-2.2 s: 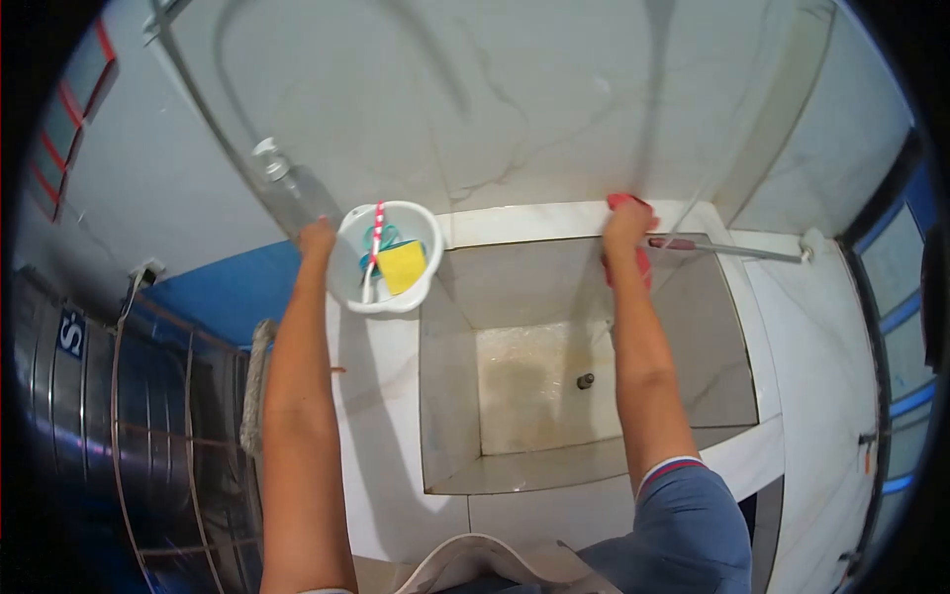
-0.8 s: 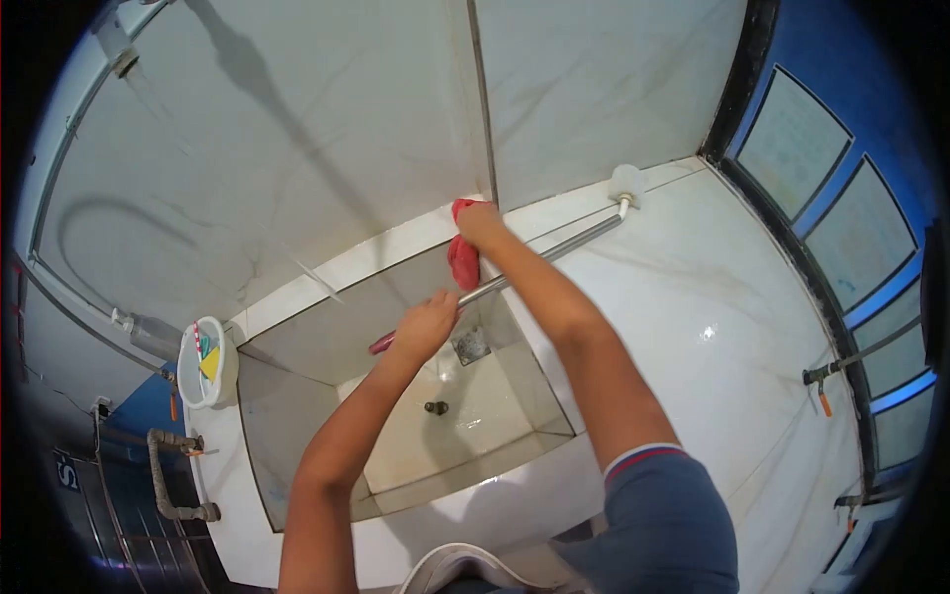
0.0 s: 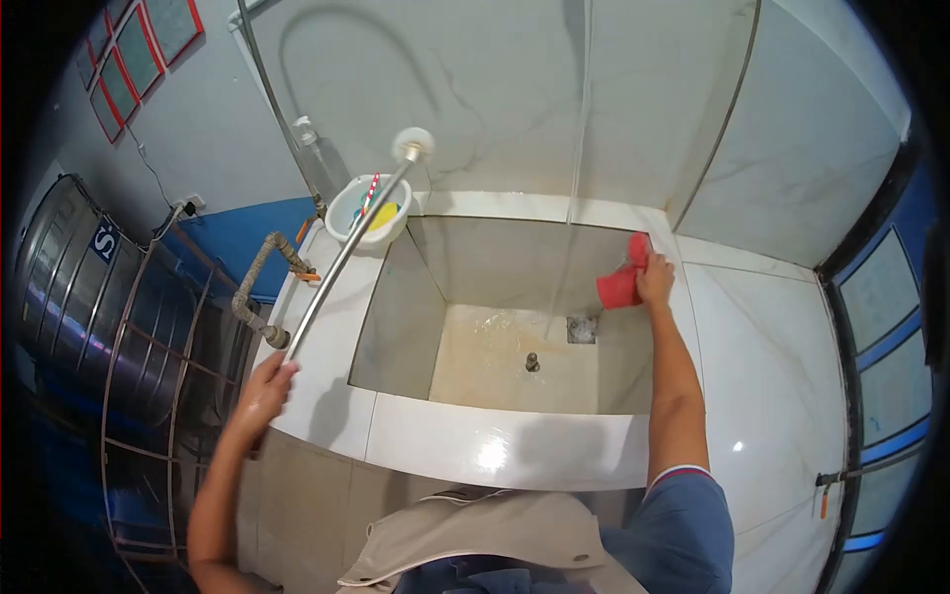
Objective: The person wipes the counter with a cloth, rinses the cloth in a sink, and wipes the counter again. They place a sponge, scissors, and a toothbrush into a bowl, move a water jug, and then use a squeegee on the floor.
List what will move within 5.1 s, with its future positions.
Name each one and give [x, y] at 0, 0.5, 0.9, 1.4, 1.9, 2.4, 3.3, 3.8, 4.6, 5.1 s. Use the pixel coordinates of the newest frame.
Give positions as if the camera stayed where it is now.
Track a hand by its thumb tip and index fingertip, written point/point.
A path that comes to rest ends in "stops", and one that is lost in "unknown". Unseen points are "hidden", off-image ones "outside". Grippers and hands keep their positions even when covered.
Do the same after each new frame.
red cloth: [625, 278] [646, 202] [673, 58] [595, 138] [688, 121] [640, 214] [543, 274] [567, 267] [531, 243] [530, 246]
long metal-handled brush with red grip: [341, 260] [479, 238] [470, 192] stops
left hand: [297, 366]/[298, 374] [534, 249]/[527, 258] [535, 191]/[538, 198] [456, 198]/[461, 203] [579, 221]/[579, 225] [579, 223]/[579, 227] [549, 239]/[550, 243] [571, 218]/[566, 216] [495, 188]/[493, 186] [500, 223]/[524, 227]
right hand: [642, 271]/[652, 255] [667, 142]/[663, 148] [657, 49]/[652, 29] [603, 127]/[593, 108] [700, 92]/[698, 79] [642, 227]/[639, 215] [561, 218]/[555, 222] [564, 202]/[559, 208] [534, 241]/[531, 235] [530, 241]/[527, 218]

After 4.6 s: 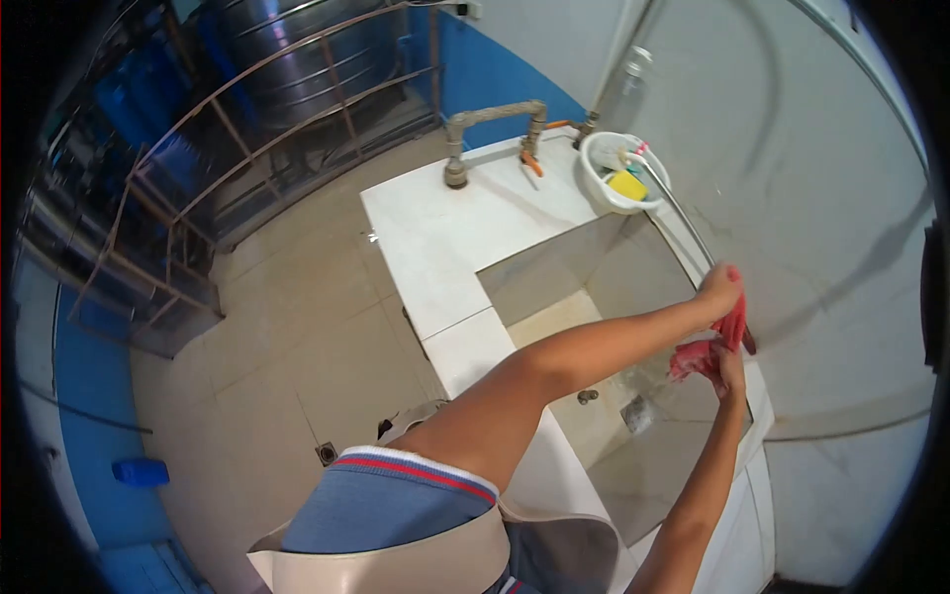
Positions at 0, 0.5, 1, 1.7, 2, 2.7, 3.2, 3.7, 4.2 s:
red cloth: [710, 345] [707, 346] [695, 357] [649, 426] [633, 352] [406, 179] [428, 230] [521, 215] [551, 189]
left hand: [737, 285]/[737, 280] [706, 303]/[713, 325] [717, 310]/[704, 331] [665, 433]/[657, 423] [633, 316]/[630, 331] [402, 117]/[400, 110] [487, 242]/[473, 214] [556, 216]/[547, 191] [573, 194]/[569, 170]
right hand: [709, 344]/[711, 336] [720, 351]/[729, 329] [714, 350]/[714, 343] [628, 395]/[623, 386] [658, 367]/[665, 340] [444, 271]/[426, 211] [468, 309]/[475, 293] [541, 377]/[541, 369] [544, 390]/[547, 378]

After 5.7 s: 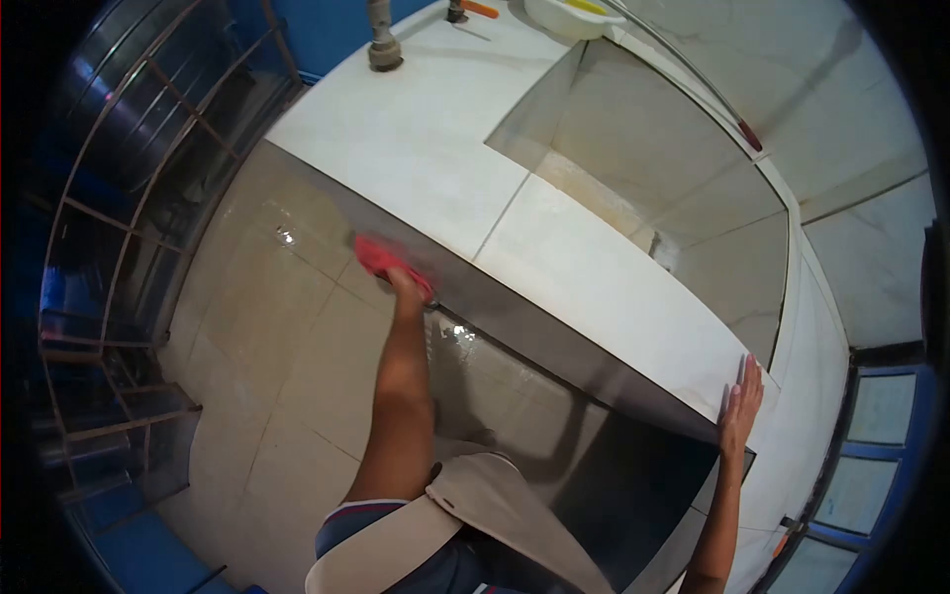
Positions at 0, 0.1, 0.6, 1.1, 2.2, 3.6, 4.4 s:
red cloth: [389, 264] [426, 297] [514, 323] [672, 429] [407, 283] [359, 89] [443, 61]
left hand: [381, 250]/[394, 237] [437, 281]/[455, 269] [521, 288]/[539, 272] [667, 398]/[689, 385] [396, 268]/[411, 254] [359, 84]/[384, 95] [446, 51]/[450, 41]
right hand: [734, 384]/[747, 358] [736, 384]/[749, 357] [735, 389]/[753, 364] [787, 471]/[797, 453] [760, 471]/[777, 451] [412, 156]/[443, 126] [365, 106]/[402, 82]

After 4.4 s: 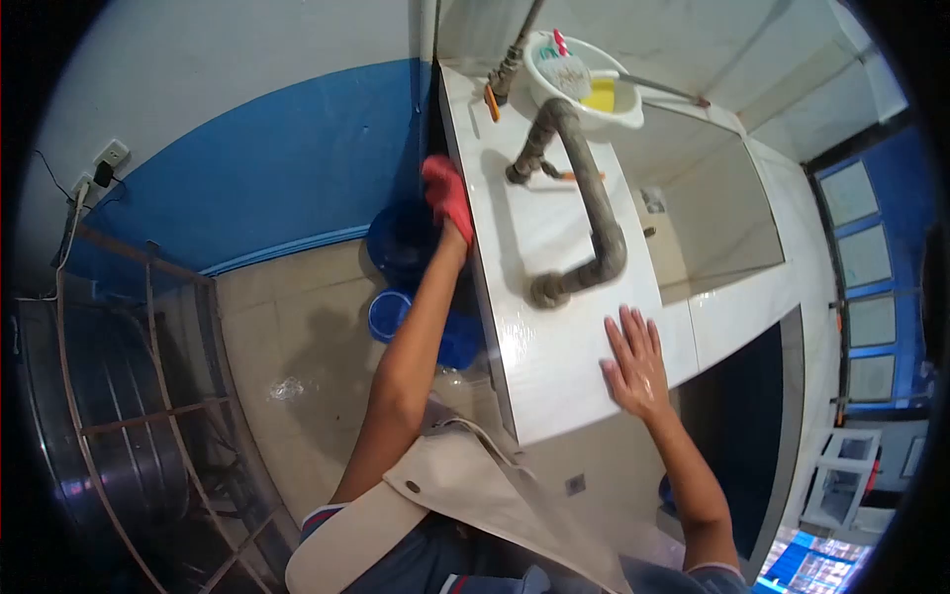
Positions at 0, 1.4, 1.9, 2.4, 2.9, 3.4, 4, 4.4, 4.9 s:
red cloth: [447, 196] [778, 298] [777, 208] [752, 161] [746, 172] [745, 158] [763, 131] [739, 169] [753, 165]
left hand: [439, 182]/[434, 168] [794, 321]/[799, 302] [780, 176]/[784, 182] [753, 134]/[752, 139] [748, 137]/[746, 139] [747, 134]/[745, 134] [799, 125]/[796, 118] [733, 144]/[739, 152] [731, 151]/[736, 163]
right hand: [608, 361]/[613, 319] [782, 367]/[787, 353] [814, 190]/[806, 185] [754, 124]/[750, 125] [766, 123]/[762, 125] [759, 117]/[752, 117] [737, 141]/[724, 145] [752, 162]/[741, 148] [773, 166]/[765, 168]

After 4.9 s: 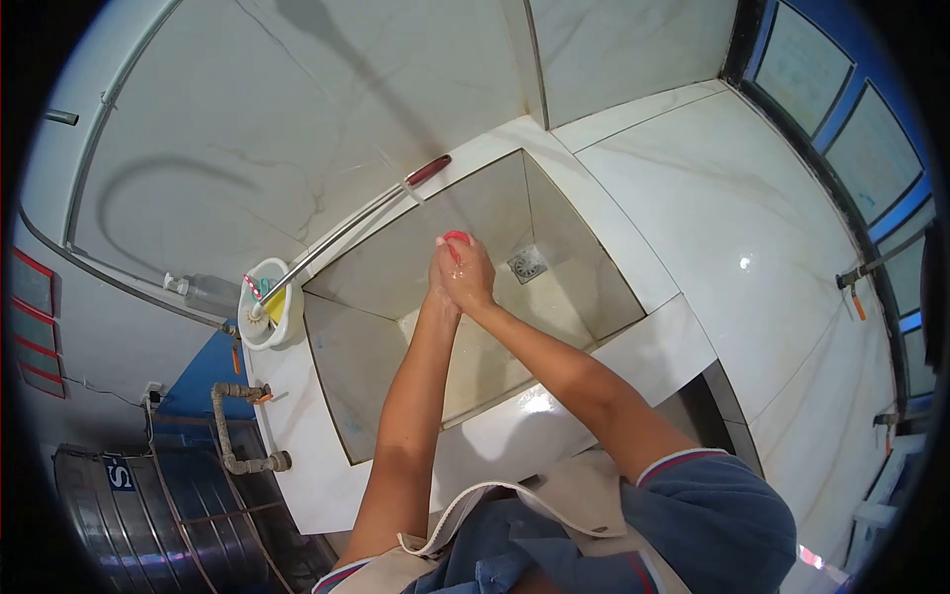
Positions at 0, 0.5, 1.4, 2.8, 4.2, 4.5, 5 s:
red cloth: [456, 242] [446, 281] [457, 265] [451, 277] [404, 237] [391, 233] [464, 293]
left hand: [433, 239]/[455, 244] [403, 264]/[418, 274] [431, 227]/[439, 230] [425, 231]/[434, 226] [379, 228]/[378, 219] [395, 208]/[395, 230] [468, 277]/[452, 288]
right hand: [442, 244]/[448, 247] [433, 249]/[442, 252] [415, 208]/[411, 216] [409, 204]/[405, 211] [409, 211]/[406, 211] [395, 213]/[386, 224] [426, 293]/[431, 303]

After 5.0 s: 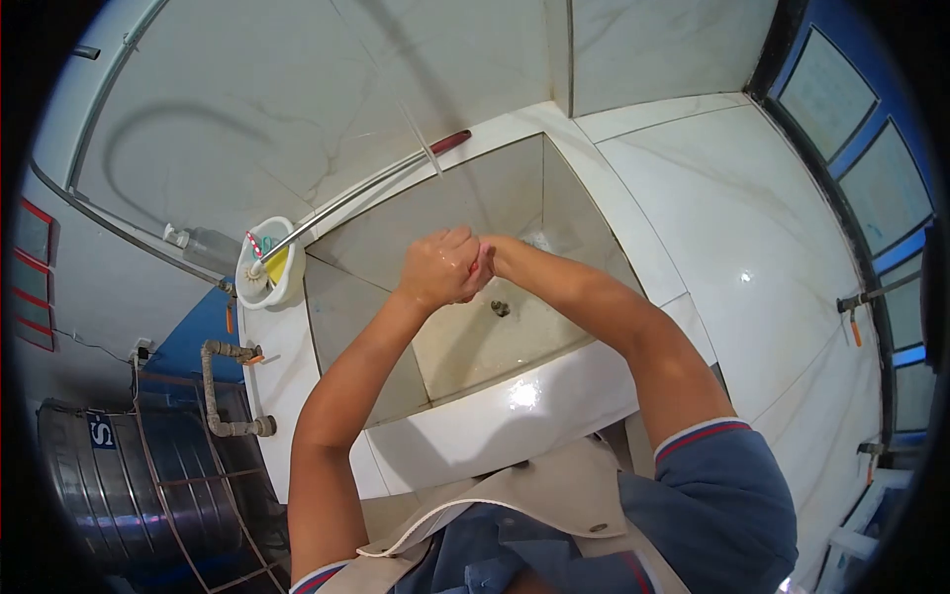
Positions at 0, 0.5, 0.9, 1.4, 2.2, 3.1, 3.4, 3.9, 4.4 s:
red cloth: [477, 264] [532, 274] [549, 421] [687, 357] [793, 498] [763, 587] outside outside outside
left hand: [485, 247]/[467, 257] [452, 257]/[455, 230] [456, 428]/[460, 403] [516, 463]/[518, 441] [717, 496]/[723, 480] [761, 570]/[771, 559] outside stops
right hand: [436, 262]/[440, 273] [600, 293]/[586, 263] [574, 457]/[587, 409] [706, 358]/[720, 339] [759, 512]/[773, 505] outside outside unknown

